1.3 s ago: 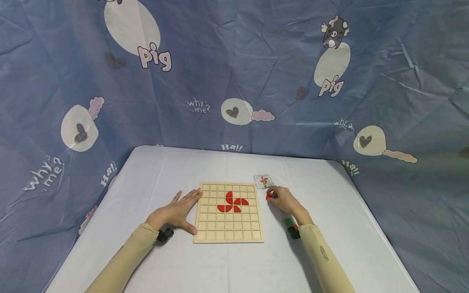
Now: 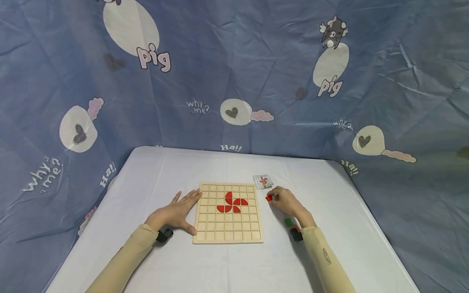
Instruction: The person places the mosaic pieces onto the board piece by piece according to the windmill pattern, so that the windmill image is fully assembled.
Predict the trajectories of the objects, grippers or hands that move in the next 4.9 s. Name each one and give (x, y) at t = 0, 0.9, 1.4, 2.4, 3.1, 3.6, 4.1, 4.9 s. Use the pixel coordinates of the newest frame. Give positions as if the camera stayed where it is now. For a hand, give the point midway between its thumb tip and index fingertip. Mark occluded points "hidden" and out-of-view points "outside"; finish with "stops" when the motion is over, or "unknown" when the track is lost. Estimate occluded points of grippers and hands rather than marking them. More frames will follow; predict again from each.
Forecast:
red quarter-circle mosaic piece: (269, 199) (268, 197) (263, 199) (236, 216) stops
right hand: (263, 199) (262, 199) (257, 201) (231, 217) (231, 217) (235, 214) (254, 206) (285, 207)

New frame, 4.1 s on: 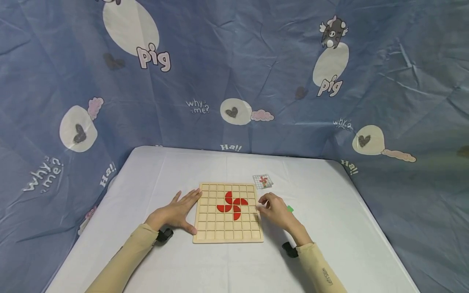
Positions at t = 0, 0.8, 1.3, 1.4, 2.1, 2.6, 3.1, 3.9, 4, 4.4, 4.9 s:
green square mosaic piece: (290, 209) (289, 209) (288, 208) (288, 207) (289, 208) (281, 205) (253, 207) (229, 215) stops
right hand: (254, 206) (284, 206) (284, 208) (284, 209) (285, 210) (276, 206) (248, 207) (224, 217) stops

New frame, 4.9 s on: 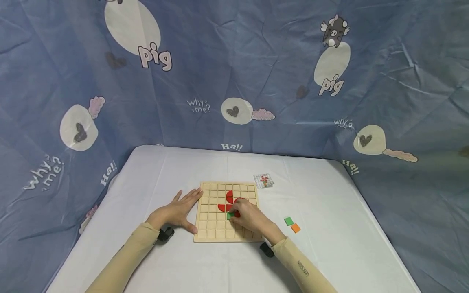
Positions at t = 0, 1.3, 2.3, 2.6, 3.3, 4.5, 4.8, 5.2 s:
orange square mosaic piece: (295, 228) (295, 228) hidden hidden (295, 228) (289, 212) (274, 209) (247, 213)
right hand: (225, 217) (225, 216) (261, 211) (277, 216) (290, 230) (283, 214) (269, 210) (242, 214)

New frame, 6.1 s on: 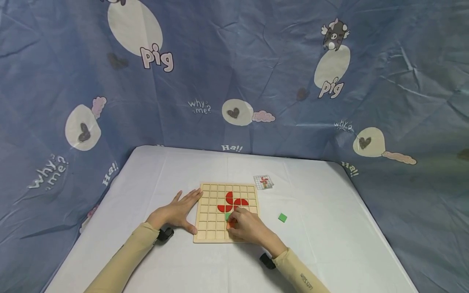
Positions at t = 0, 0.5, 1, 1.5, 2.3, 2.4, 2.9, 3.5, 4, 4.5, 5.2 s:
green square mosaic piece: (282, 217) (282, 217) (282, 217) (282, 217) (282, 217) (282, 217) (282, 217) (282, 216) (281, 217) (278, 216) (239, 223)
right hand: (225, 226) (224, 225) (224, 225) (224, 226) (236, 222) (240, 221) (269, 215) (278, 217) (277, 219) (274, 218) (235, 224)

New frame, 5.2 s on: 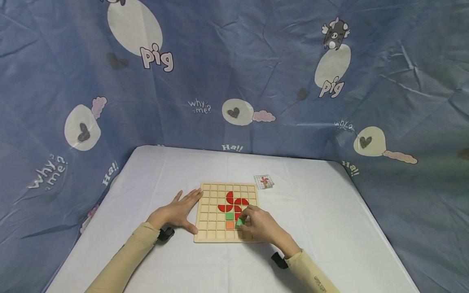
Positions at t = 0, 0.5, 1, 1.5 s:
green square mosaic piece: (240, 222) (230, 231) stops
right hand: (236, 223) (225, 231) stops

